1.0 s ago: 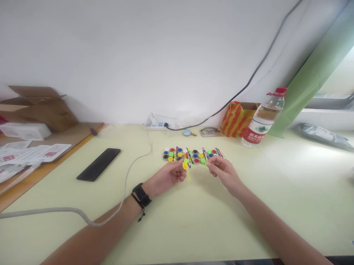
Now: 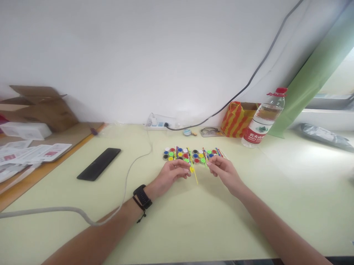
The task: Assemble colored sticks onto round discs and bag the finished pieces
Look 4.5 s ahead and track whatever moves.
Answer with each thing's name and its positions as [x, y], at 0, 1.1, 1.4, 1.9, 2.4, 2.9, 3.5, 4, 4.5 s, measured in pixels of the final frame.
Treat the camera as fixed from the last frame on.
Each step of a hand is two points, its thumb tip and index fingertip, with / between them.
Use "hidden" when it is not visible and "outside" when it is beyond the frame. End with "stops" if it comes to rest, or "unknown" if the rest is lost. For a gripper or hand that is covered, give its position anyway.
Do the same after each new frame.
yellow disc with yellow stick: [192, 170] [234, 172] hidden hidden hidden hidden hidden hidden [246, 157]
white stick: [224, 154] [224, 154] [224, 154] [224, 154] [227, 155] [227, 155] [225, 156] [227, 162] [200, 180]
white disc: [216, 156] [216, 156] [216, 156] [216, 156] [216, 156] [216, 156] [216, 156] [219, 165] [190, 183]
left hand: [190, 171]/[190, 168] [194, 181]/[194, 182] [194, 182]/[194, 184] [196, 184]/[195, 186] [195, 185]/[195, 186] [195, 184]/[195, 186] [195, 185]/[195, 187] [195, 185]/[195, 187] [196, 188]/[194, 185]
right hand: [207, 163]/[209, 168] [237, 176]/[242, 180] [249, 162]/[253, 166] [241, 154]/[246, 155] [231, 159]/[233, 162] [234, 157]/[234, 159] [235, 158]/[234, 160] [237, 161]/[237, 163] [210, 179]/[210, 182]

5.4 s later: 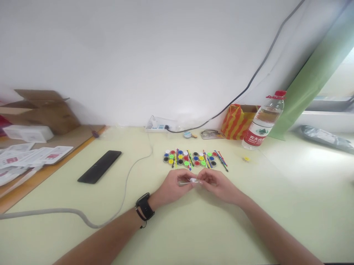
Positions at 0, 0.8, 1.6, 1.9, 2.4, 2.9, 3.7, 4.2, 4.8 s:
white stick: [188, 183] [194, 185] [196, 179] [195, 176] [191, 171] [192, 171] [191, 174] [191, 176] [193, 179]
white disc: [193, 180] [197, 180] [194, 172] [191, 170] [189, 170] [188, 168] [191, 170] [191, 173] [192, 174]
left hand: [198, 183]/[199, 181] [198, 183]/[198, 180] [193, 175]/[192, 170] [190, 169]/[192, 167] [188, 168]/[191, 166] [187, 165]/[189, 169] [189, 167]/[192, 166] [192, 171]/[193, 170] [193, 174]/[193, 170]
right hand: [199, 182]/[199, 183] [202, 175]/[201, 173] [202, 175]/[208, 185] [201, 176]/[206, 183] [199, 179]/[203, 185] [199, 179]/[204, 185] [200, 178]/[204, 184] [203, 178]/[204, 156] [200, 177]/[205, 179]

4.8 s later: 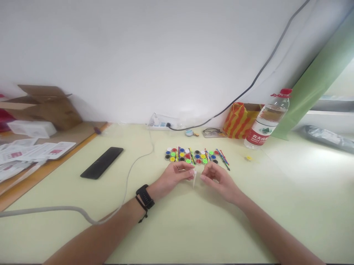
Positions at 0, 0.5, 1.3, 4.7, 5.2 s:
white stick: [195, 178] [197, 176] [191, 187] hidden [244, 158]
left hand: [195, 173]/[195, 169] [196, 176]/[196, 172] [197, 172]/[198, 174] [199, 184]/[199, 186] [200, 183]/[199, 187]
right hand: [202, 176]/[207, 178] [200, 179]/[200, 178] [201, 195]/[203, 200] [233, 148]/[234, 149] [223, 163]/[226, 164]

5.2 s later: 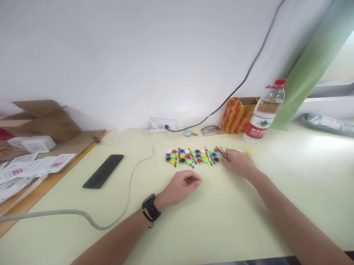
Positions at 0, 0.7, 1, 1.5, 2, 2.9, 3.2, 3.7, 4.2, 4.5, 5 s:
black stick: [224, 155] [223, 156] [223, 153] [223, 156] [222, 157] [190, 170] [188, 172] [188, 174] [189, 176] [190, 178] [194, 171]
black disc: [216, 160] [216, 160] [216, 160] [216, 160] [217, 157] [195, 171] [194, 171] [194, 171] [195, 173] [195, 172] [193, 168]
left hand: [202, 182]/[202, 185] [202, 183]/[202, 186] [202, 182]/[202, 185] [201, 181]/[201, 184] [200, 180]/[201, 178] [199, 179]/[199, 169] [199, 175]/[198, 170] [199, 176]/[198, 171] [199, 176]/[196, 174] [195, 171]/[194, 172] [192, 167]/[191, 164]
right hand: [224, 159]/[227, 160] [224, 160]/[226, 162] [225, 156]/[226, 158] [220, 159]/[219, 160] [219, 159]/[219, 159] [201, 172]/[194, 165] [200, 173]/[197, 169] [199, 173]/[199, 174] [200, 173]/[199, 171] [201, 170]/[199, 168] [201, 168]/[197, 159]

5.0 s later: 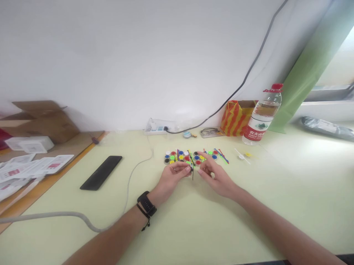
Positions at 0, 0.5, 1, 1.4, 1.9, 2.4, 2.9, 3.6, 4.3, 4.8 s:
right hand: [200, 170]/[195, 160] [198, 172]/[203, 176] [197, 173]/[201, 178] [198, 173]/[196, 169] [200, 171]/[199, 154] [198, 171]/[202, 171] [198, 173]/[197, 167] [198, 174]/[202, 174] [199, 172]/[197, 168] [200, 170]/[209, 181]

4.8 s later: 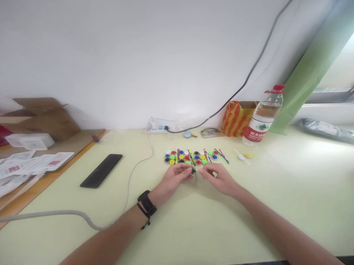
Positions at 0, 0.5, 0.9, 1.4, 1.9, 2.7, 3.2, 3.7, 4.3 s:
black stick: [195, 175] [196, 176] [196, 173] [207, 169] [233, 153] [231, 150] stops
black disc: [194, 171] [194, 170] [195, 172] [206, 164] hidden hidden hidden hidden hidden
blue stick: [225, 158] [225, 158] [225, 158] [225, 158] [225, 158] [224, 156] [225, 148] [223, 157] [222, 158]
left hand: [192, 169]/[193, 168] [192, 169]/[194, 168] [193, 171]/[195, 169] [196, 173]/[196, 172] [197, 175]/[197, 175] stops
right hand: [200, 170]/[209, 181] [200, 170]/[202, 174] [199, 174]/[200, 178] [207, 164]/[212, 170] [236, 158]/[241, 162] [222, 158]/[222, 158] [229, 152]/[229, 154] [219, 159]/[214, 155] [218, 158]/[216, 156]

